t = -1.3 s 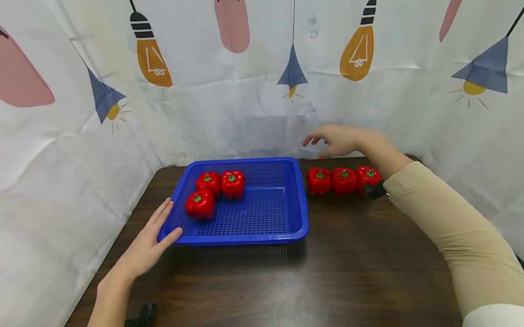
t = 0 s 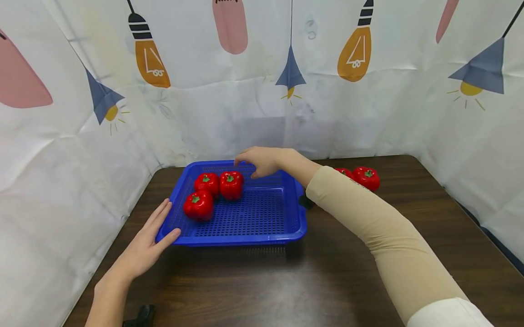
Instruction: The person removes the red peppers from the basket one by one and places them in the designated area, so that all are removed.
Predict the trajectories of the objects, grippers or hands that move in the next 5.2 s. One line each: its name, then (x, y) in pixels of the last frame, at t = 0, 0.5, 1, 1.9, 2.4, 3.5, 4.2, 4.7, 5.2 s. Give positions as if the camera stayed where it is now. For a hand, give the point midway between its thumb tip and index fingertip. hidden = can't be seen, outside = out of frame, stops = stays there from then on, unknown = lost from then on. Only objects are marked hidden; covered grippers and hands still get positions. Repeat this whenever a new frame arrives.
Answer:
red bell pepper: (231, 185) (231, 185) (230, 186) (236, 191) (245, 188) (286, 179) (316, 177) (329, 185) (330, 198)
right hand: (234, 174) (221, 183) (216, 188) (225, 194) (234, 192) (277, 184) (308, 181) (322, 190) (322, 203)

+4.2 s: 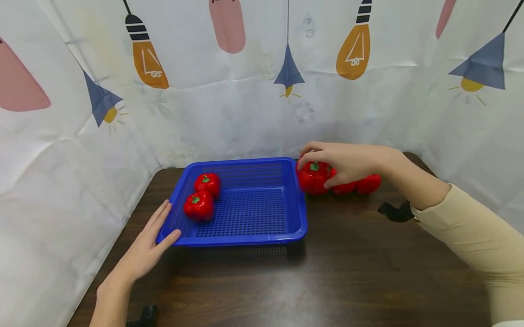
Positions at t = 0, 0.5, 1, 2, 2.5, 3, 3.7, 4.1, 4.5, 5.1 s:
red bell pepper: (314, 177) (328, 185) (329, 198) (323, 203) stops
right hand: (307, 181) (321, 189) (322, 203) (317, 208) (316, 201) (300, 183) (255, 179) (231, 181) (209, 185) (198, 191)

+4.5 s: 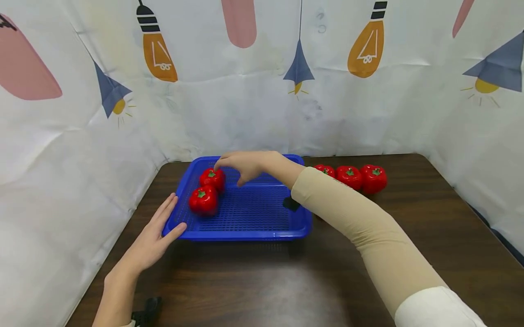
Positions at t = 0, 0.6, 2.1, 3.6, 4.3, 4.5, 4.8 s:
red bell pepper: (213, 180) (212, 182) (217, 181) (245, 184) (261, 182) (273, 179) (286, 176)
right hand: (215, 180) (205, 186) (205, 185) (234, 187) (251, 186) (264, 184) (278, 180)

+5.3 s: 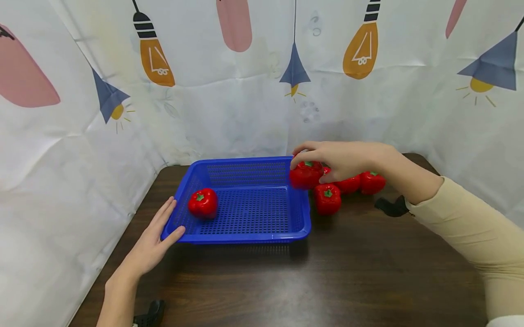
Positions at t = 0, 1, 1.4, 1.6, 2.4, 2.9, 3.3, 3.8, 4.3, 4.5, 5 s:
red bell pepper: (306, 174) (344, 175) (356, 180) (359, 181) (364, 197) (362, 205) (359, 203) (355, 201) stops
right hand: (300, 177) (340, 177) (353, 182) (357, 185) (360, 203) (360, 210) (355, 207) (352, 202) (350, 196) (348, 190) (330, 181)

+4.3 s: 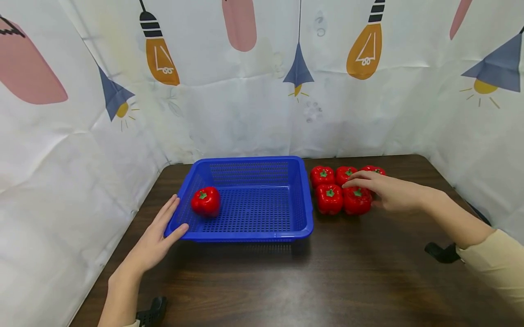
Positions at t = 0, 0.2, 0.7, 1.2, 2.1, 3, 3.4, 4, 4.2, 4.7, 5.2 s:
red bell pepper: (206, 202) (206, 202) (206, 202) (206, 202) (206, 202) (206, 202) (205, 203) (207, 203) (211, 204) (219, 204) (236, 206)
right hand: (352, 197) (351, 190) (332, 181) (300, 185) (246, 187) (203, 198) (192, 205) (191, 207) (196, 207) (206, 211) (225, 211)

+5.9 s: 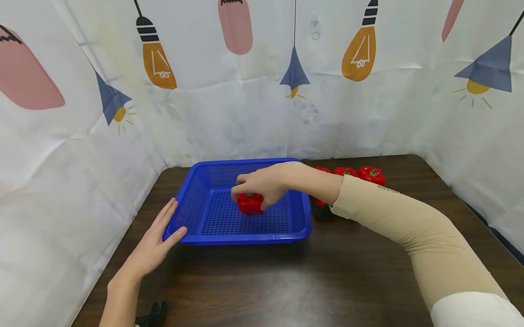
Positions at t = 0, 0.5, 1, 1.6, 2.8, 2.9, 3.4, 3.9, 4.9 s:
red bell pepper: (251, 202) (275, 193) (302, 188) (332, 186) (389, 186) (389, 187) (391, 195) (388, 204) (385, 199)
right hand: (241, 208) (264, 199) (295, 194) (326, 189) (383, 192) (386, 193) (386, 202) (384, 209) (382, 204)

